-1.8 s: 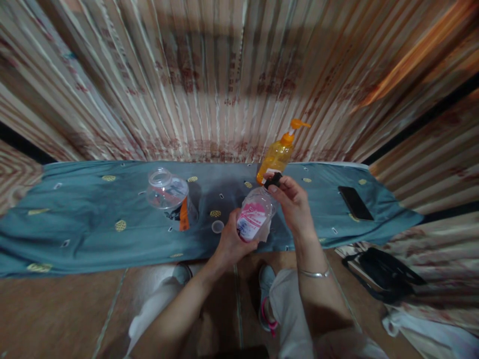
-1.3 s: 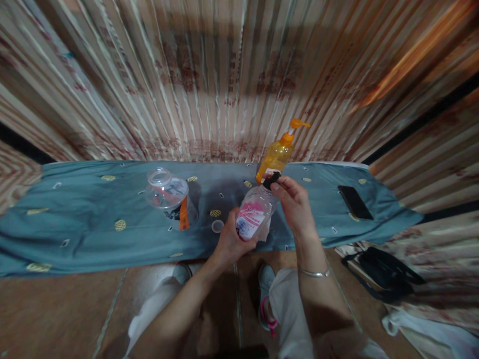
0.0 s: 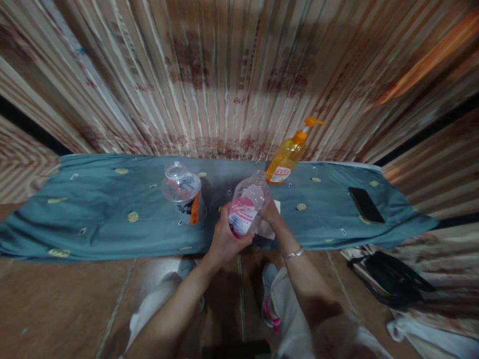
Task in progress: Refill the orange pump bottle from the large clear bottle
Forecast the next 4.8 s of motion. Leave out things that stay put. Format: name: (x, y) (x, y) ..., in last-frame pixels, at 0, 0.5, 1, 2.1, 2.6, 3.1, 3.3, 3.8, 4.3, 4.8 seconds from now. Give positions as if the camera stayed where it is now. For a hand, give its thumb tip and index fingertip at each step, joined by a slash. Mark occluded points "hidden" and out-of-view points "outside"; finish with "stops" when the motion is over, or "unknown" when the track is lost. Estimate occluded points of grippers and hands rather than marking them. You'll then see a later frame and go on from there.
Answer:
small clear bottle with pink label: (249, 204) (250, 209) (247, 199) (280, 178) (286, 187) (276, 186) (277, 184) (282, 188) (272, 190) (272, 188)
large clear bottle with orange and black label: (186, 193) (186, 193) (186, 193) (186, 193) (183, 192) (183, 188) (179, 183) (190, 179) (210, 184) (219, 194)
left hand: (251, 232)/(235, 205) (249, 238)/(235, 211) (250, 228)/(233, 202) (254, 219)/(238, 196) (198, 217)/(167, 204) (202, 212)/(182, 208) (201, 212)/(180, 205) (204, 214)/(187, 206) (208, 219)/(198, 201) (205, 217)/(194, 203)

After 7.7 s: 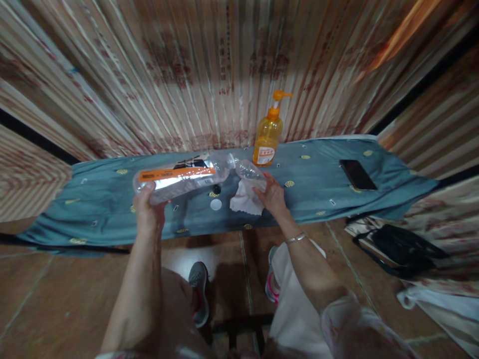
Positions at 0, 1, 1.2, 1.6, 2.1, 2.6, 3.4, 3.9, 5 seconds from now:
left hand: (153, 181)/(153, 175) (153, 179)/(143, 176) (152, 178)/(143, 175) (152, 177)/(144, 171) (151, 175)/(143, 170) (151, 174)/(143, 168) (152, 173)/(142, 167) (152, 174)/(141, 171) (151, 175)/(140, 171)

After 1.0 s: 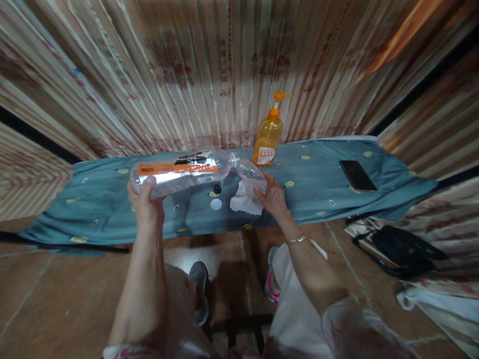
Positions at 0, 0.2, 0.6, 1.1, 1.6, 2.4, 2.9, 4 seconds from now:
left hand: (154, 178)/(144, 175) (153, 177)/(145, 174) (153, 176)/(146, 171) (152, 174)/(144, 170) (153, 173)/(144, 167) (153, 172)/(143, 166) (153, 174)/(142, 170) (153, 174)/(141, 170)

